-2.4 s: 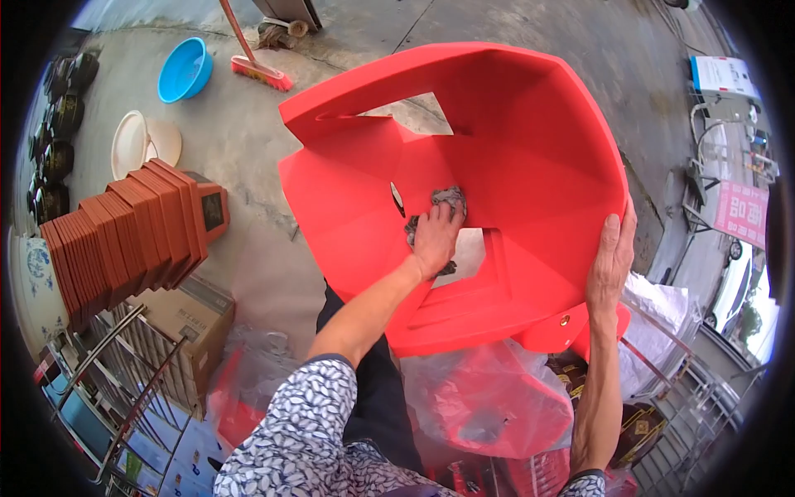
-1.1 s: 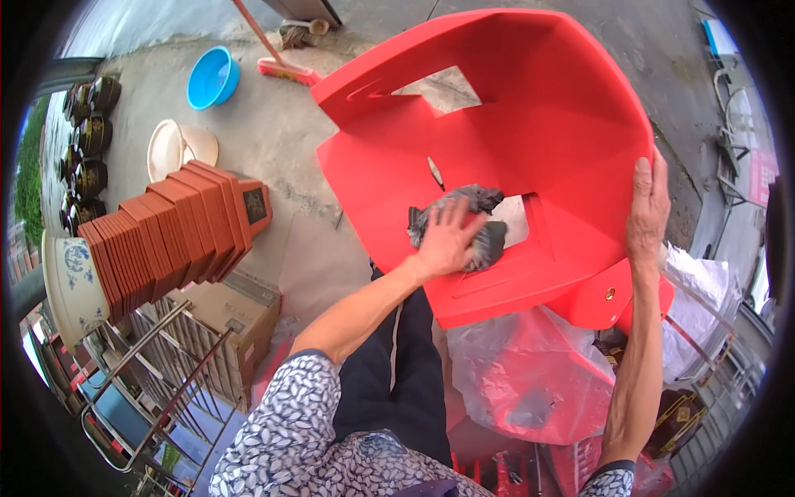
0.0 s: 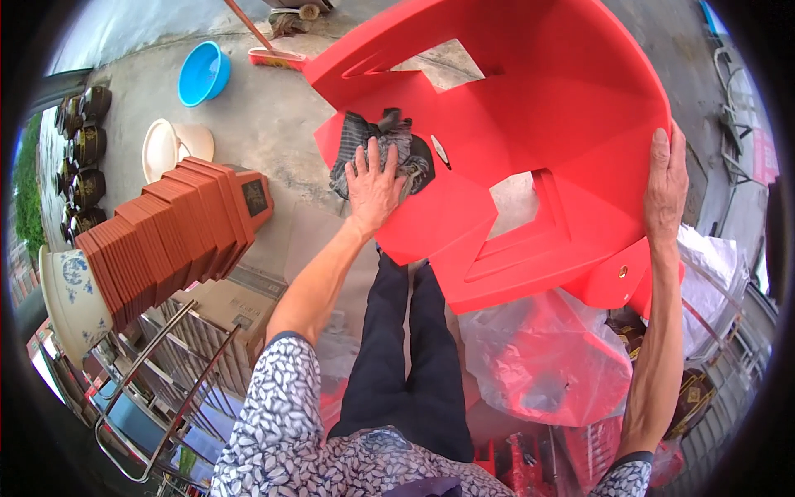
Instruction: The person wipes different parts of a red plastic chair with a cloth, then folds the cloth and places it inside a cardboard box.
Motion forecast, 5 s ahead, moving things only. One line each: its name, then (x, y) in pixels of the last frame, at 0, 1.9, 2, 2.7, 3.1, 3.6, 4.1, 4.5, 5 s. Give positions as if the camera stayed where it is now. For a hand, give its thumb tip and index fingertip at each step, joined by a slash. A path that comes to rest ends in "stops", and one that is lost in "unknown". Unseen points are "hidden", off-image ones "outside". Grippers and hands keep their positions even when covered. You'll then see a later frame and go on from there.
grey cleaning cloth: (383, 154) (443, 180) (440, 171) (343, 175) (348, 162) (321, 133) (423, 269) (412, 235) (405, 147)
left hand: (400, 178)/(392, 146) (448, 194)/(456, 169) (442, 182)/(451, 157) (351, 187)/(350, 166) (371, 192)/(365, 174) (341, 164)/(347, 137) (423, 275)/(428, 261) (372, 197)/(382, 198) (402, 152)/(391, 118)
right hand: (664, 129)/(663, 112) (668, 144)/(667, 128) (670, 145)/(669, 128) (670, 141)/(669, 126) (656, 135)/(665, 119) (655, 131)/(666, 117) (651, 131)/(663, 116) (647, 131)/(659, 114) (656, 139)/(670, 125)

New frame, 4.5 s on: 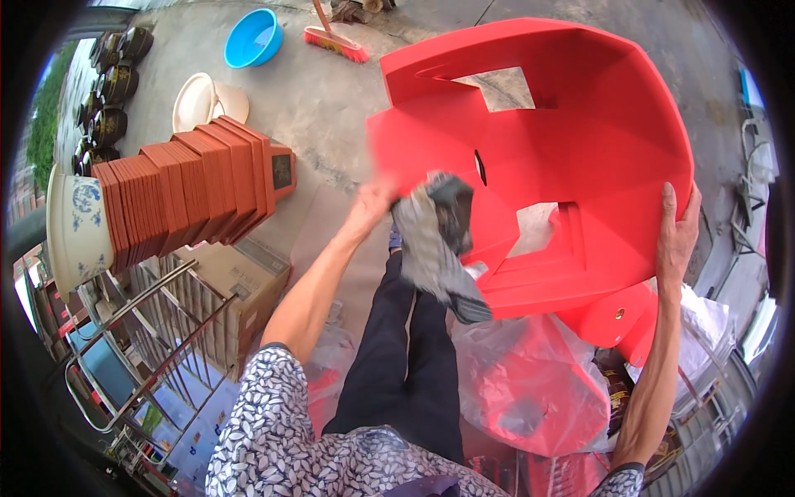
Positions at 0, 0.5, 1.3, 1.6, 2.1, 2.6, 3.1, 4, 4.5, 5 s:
red plastic chair: (532, 162) (534, 160) (530, 153) (535, 155) (545, 161) (548, 170) (544, 168) (539, 168) stops
grey cleaning cloth: (437, 239) (447, 154) (341, 152) (406, 149) (438, 219) (464, 172) (374, 258) (477, 285) (464, 275) (576, 270)
left hand: (407, 194)/(416, 197) (443, 157)/(440, 123) (333, 152)/(330, 156) (407, 174)/(402, 140) (435, 245)/(456, 227) (477, 204)/(488, 179) (386, 270)/(392, 266) (488, 292)/(488, 281) (479, 275)/(473, 271) (620, 298)/(631, 258)

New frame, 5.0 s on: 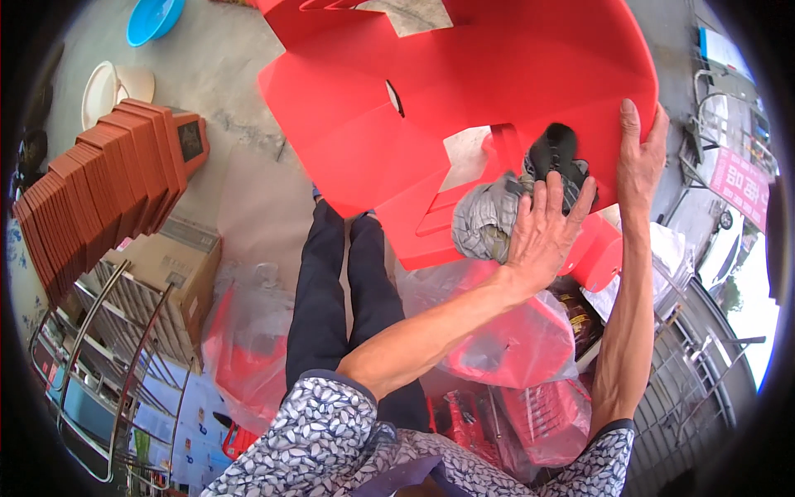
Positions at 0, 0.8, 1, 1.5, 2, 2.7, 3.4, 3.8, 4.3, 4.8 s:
red plastic chair: (460, 89) (466, 91) (465, 92) (464, 94) (456, 90) (482, 78) (489, 61) (499, 60) (493, 62) (500, 60)
grey cleaning cloth: (519, 199) (372, 236) (480, 198) (527, 216) (402, 259) (419, 228) (391, 201) (437, 235) (366, 220) (362, 191)
left hand: (574, 228)/(583, 185) (367, 192)/(373, 191) (473, 185)/(480, 176) (524, 256)/(547, 245) (403, 284)/(413, 275) (412, 232)/(406, 226) (387, 190)/(384, 183) (442, 250)/(431, 231) (359, 212)/(353, 204) (356, 181)/(354, 181)
right hand: (630, 100)/(647, 94) (630, 100)/(645, 94) (630, 100)/(645, 94) (630, 99)/(649, 91) (635, 101)/(649, 93) (660, 99)/(672, 92) (666, 92)/(682, 83) (679, 96)/(694, 88) stops

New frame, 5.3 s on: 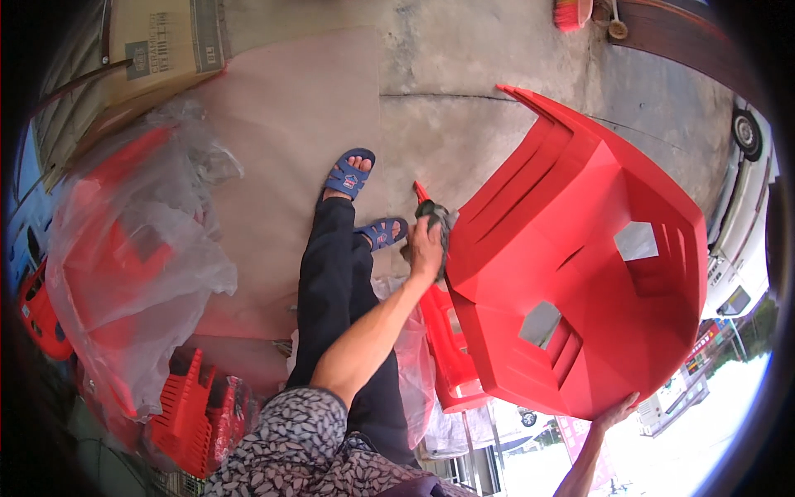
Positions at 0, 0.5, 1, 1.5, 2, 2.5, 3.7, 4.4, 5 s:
red plastic chair: (589, 273) (586, 274) (586, 274) (576, 279) (575, 282) (573, 283) (625, 279) (631, 255) (624, 262)
grey cleaning cloth: (430, 229) (454, 286) (431, 251) (559, 108) (487, 241) (562, 157) (646, 170) (541, 116) (539, 137)
left hand: (437, 224)/(428, 215) (455, 286)/(446, 271) (448, 250)/(443, 234) (592, 123)/(588, 102) (496, 281)/(517, 264) (583, 182)/(584, 146) (660, 200)/(658, 179) (561, 93)/(537, 87) (550, 130)/(543, 116)
right hand: (638, 395)/(637, 392) (636, 395)/(637, 393) (637, 395)/(637, 394) (631, 396)/(632, 397) (627, 396)/(629, 397) (626, 397)/(627, 398) (689, 247)/(682, 244) stops

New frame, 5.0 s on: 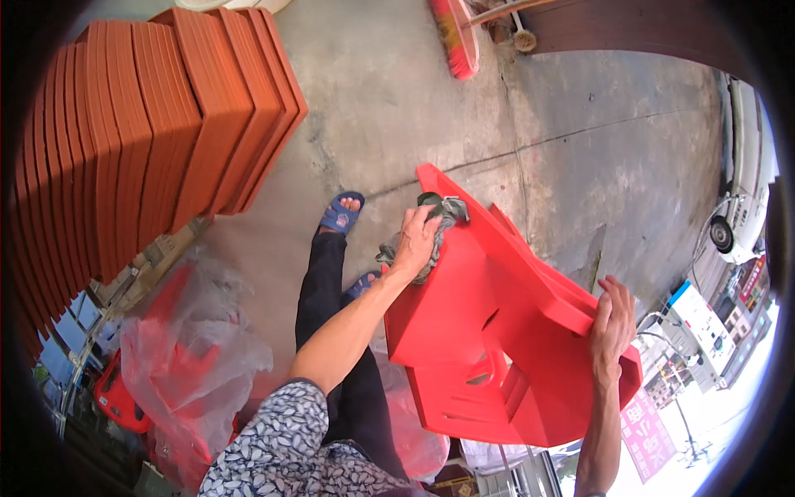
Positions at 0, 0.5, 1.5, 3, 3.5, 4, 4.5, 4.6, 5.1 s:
grey cleaning cloth: (429, 229) (415, 272) (377, 305) (386, 214) (409, 269) (414, 258) (414, 271) (414, 262) (388, 300)
left hand: (437, 219)/(431, 205) (430, 280)/(432, 259) (395, 300)/(395, 282) (411, 201)/(408, 193) (433, 270)/(441, 249) (431, 264)/(441, 246) (428, 275)/(439, 257) (428, 270)/(440, 250) (407, 295)/(415, 282)

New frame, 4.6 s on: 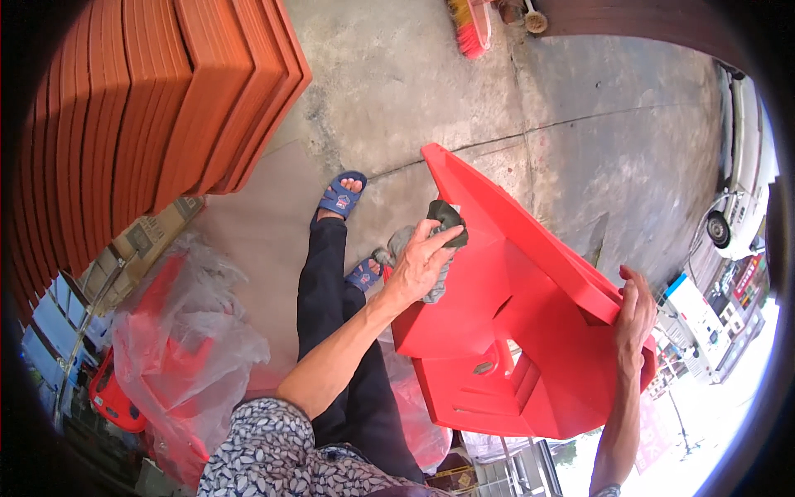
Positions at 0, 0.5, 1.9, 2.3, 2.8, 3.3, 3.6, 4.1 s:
red plastic chair: (527, 316) (530, 320) (546, 345) (558, 377) (564, 400) (569, 409) (571, 409) (565, 402)
grey cleaning cloth: (429, 246) (400, 288) (442, 263) (449, 299) (444, 306) (433, 311) (436, 309) (443, 305)
left hand: (444, 254)/(457, 234) (421, 282)/(428, 268) (449, 296)/(470, 280) (456, 317)/(475, 304) (445, 319)/(466, 306) (434, 322)/(453, 308) (437, 321)/(456, 308) (444, 319)/(461, 305)
right hand: (633, 283)/(626, 271) (630, 285)/(623, 272) (578, 409)/(604, 415) stops

